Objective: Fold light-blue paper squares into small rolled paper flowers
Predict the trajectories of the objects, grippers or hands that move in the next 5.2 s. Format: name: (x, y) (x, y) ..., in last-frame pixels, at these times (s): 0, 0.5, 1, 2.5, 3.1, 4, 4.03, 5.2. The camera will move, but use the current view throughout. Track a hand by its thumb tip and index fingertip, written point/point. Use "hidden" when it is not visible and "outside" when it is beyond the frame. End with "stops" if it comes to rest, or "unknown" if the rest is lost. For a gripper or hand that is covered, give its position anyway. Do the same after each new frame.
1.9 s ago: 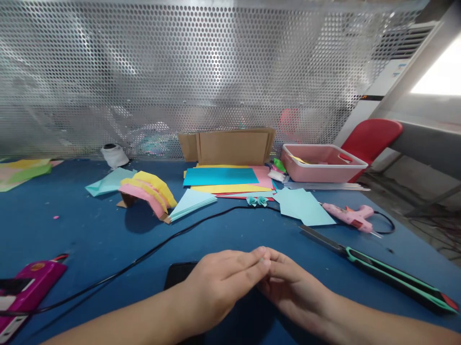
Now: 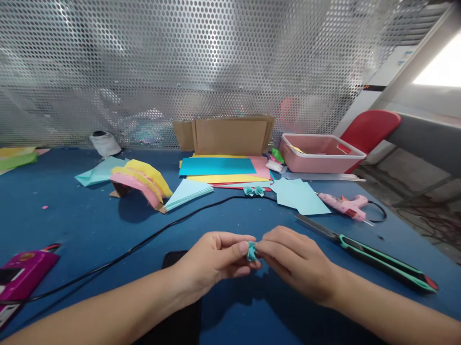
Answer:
small light-blue paper flower: (251, 252) (255, 258) (249, 241) (257, 251) (259, 276) (255, 293) (255, 293) (256, 266)
left hand: (255, 244)/(258, 242) (255, 262)/(261, 242) (253, 250)/(247, 241) (258, 259)/(255, 245) (263, 270)/(261, 260) (265, 284)/(261, 279) (265, 285)/(261, 280) (259, 273)/(257, 261)
right hand: (266, 251)/(255, 257) (261, 257)/(268, 272) (254, 241)/(261, 257) (259, 256)/(256, 258) (271, 279)/(262, 279) (272, 295)/(260, 296) (272, 295)/(260, 296) (262, 271)/(264, 276)

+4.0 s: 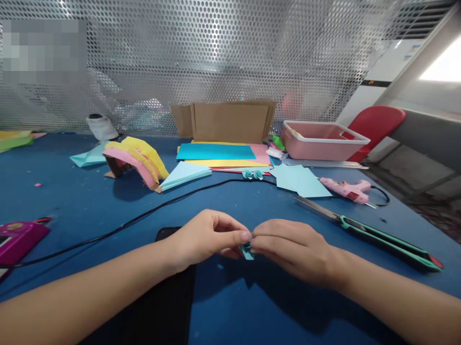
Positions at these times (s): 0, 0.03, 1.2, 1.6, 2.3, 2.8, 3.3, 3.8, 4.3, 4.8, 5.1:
small light-blue paper flower: (246, 250) (246, 250) (249, 225) (245, 228) (244, 251) (244, 255) (242, 221) (244, 225) (243, 226) (246, 242) (245, 245)
left hand: (258, 239)/(254, 240) (257, 239)/(254, 240) (252, 229)/(250, 220) (251, 234)/(249, 224) (257, 239)/(255, 245) (259, 241)/(251, 246) (245, 218)/(243, 211) (249, 227)/(249, 217) (248, 225)/(249, 219) (255, 234)/(250, 232) (258, 239)/(250, 235)
right hand: (265, 249)/(252, 253) (264, 250)/(252, 253) (255, 230)/(258, 237) (255, 234)/(252, 245) (261, 249)/(251, 257) (249, 258)/(251, 256) (245, 240)/(256, 245) (250, 233)/(251, 239) (253, 229)/(251, 235) (260, 244)/(250, 249) (257, 248)/(250, 253)

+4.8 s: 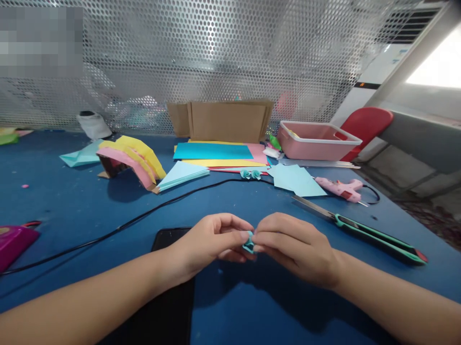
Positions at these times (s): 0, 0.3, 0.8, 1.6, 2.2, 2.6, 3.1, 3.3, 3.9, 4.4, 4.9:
small light-blue paper flower: (249, 243) (248, 246) (249, 249) (249, 226) (248, 227) (250, 234) (250, 242) (250, 243) (250, 239) (237, 178) hidden
left hand: (258, 236)/(252, 233) (261, 240)/(252, 236) (263, 243)/(253, 239) (252, 229)/(251, 217) (251, 228)/(251, 216) (255, 231)/(257, 226) (257, 237)/(258, 233) (259, 239)/(259, 235) (257, 233)/(250, 225) (221, 193)/(219, 189) (171, 181)/(163, 174)
right hand: (263, 246)/(253, 250) (260, 249)/(253, 254) (253, 256)/(257, 252) (253, 233)/(260, 242) (256, 235)/(254, 242) (259, 240)/(256, 243) (263, 243)/(253, 254) (256, 247)/(255, 256) (257, 240)/(254, 239) (242, 179)/(244, 183) (200, 170)/(200, 163)

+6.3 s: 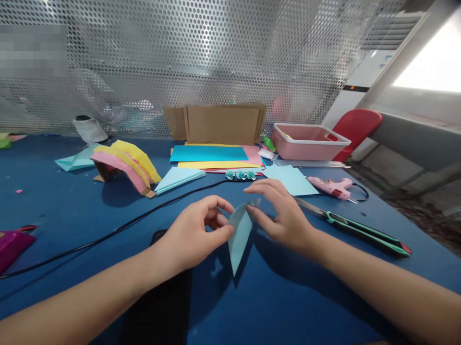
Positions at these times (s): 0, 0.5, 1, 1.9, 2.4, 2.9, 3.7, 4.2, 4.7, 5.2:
creased light-blue paper square: (240, 233) (234, 243) (240, 211) (232, 219) (229, 222) (239, 210) (230, 233) (236, 243) (245, 239) (246, 236)
left hand: (236, 223)/(232, 213) (248, 225)/(235, 216) (244, 220)/(235, 220) (249, 232)/(226, 218) (249, 237)/(226, 219) (239, 205)/(232, 207) (234, 210)/(229, 206) (247, 238)/(240, 233) (252, 231)/(239, 223) (249, 223)/(239, 231)
right hand: (253, 204)/(246, 198) (238, 243)/(242, 207) (247, 219)/(246, 201) (245, 240)/(240, 215) (246, 252)/(237, 214) (262, 212)/(257, 183) (257, 232)/(245, 242) (249, 228)/(259, 236) (257, 222)/(270, 231) (259, 216)/(268, 229)

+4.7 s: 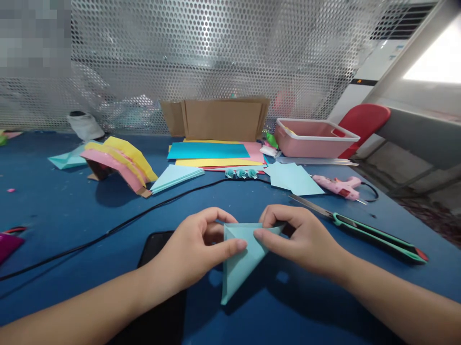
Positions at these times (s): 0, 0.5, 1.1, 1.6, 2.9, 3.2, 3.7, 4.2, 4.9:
creased light-blue paper square: (243, 254) (245, 251) (245, 249) (246, 249) (242, 226) (237, 230) (230, 227) (249, 202) (248, 232)
left hand: (252, 242)/(237, 231) (248, 234)/(237, 241) (247, 234)/(241, 244) (246, 230)/(239, 243) (242, 220)/(230, 225) (253, 242)/(234, 231) (245, 233)/(228, 214) (245, 226)/(230, 212) (241, 226)/(233, 218)
right hand: (257, 230)/(272, 241) (260, 224)/(270, 239) (258, 223)/(269, 236) (258, 222)/(268, 235) (245, 233)/(265, 243) (253, 223)/(268, 236) (245, 220)/(257, 232) (263, 204)/(277, 215) (261, 219)/(262, 222)

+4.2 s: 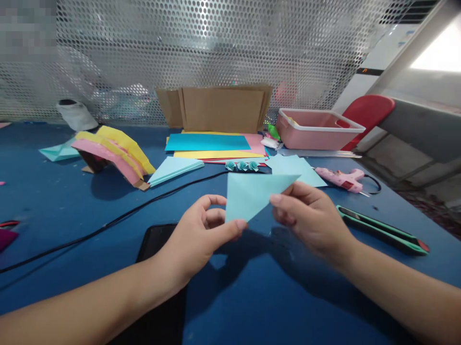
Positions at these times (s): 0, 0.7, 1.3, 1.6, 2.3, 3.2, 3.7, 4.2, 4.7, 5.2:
creased light-blue paper square: (252, 194) (251, 226) (245, 231) (241, 207) (237, 183) (244, 216) (237, 226) (245, 223) (249, 241) (250, 243)
left hand: (247, 219)/(230, 205) (243, 219)/(235, 212) (241, 228)/(227, 236) (232, 207)/(226, 212) (216, 186)/(213, 196) (247, 234)/(233, 221) (257, 269)/(255, 226) (253, 243)/(256, 253) (254, 235)/(248, 253) (254, 241)/(243, 261)
right hand: (268, 196)/(282, 208) (265, 212)/(266, 215) (243, 253)/(237, 211) (262, 200)/(261, 200) (260, 197)/(267, 204) (248, 234)/(254, 234) (246, 232)/(255, 238) (252, 233)/(259, 234) (251, 230)/(259, 214) (253, 223)/(257, 216)

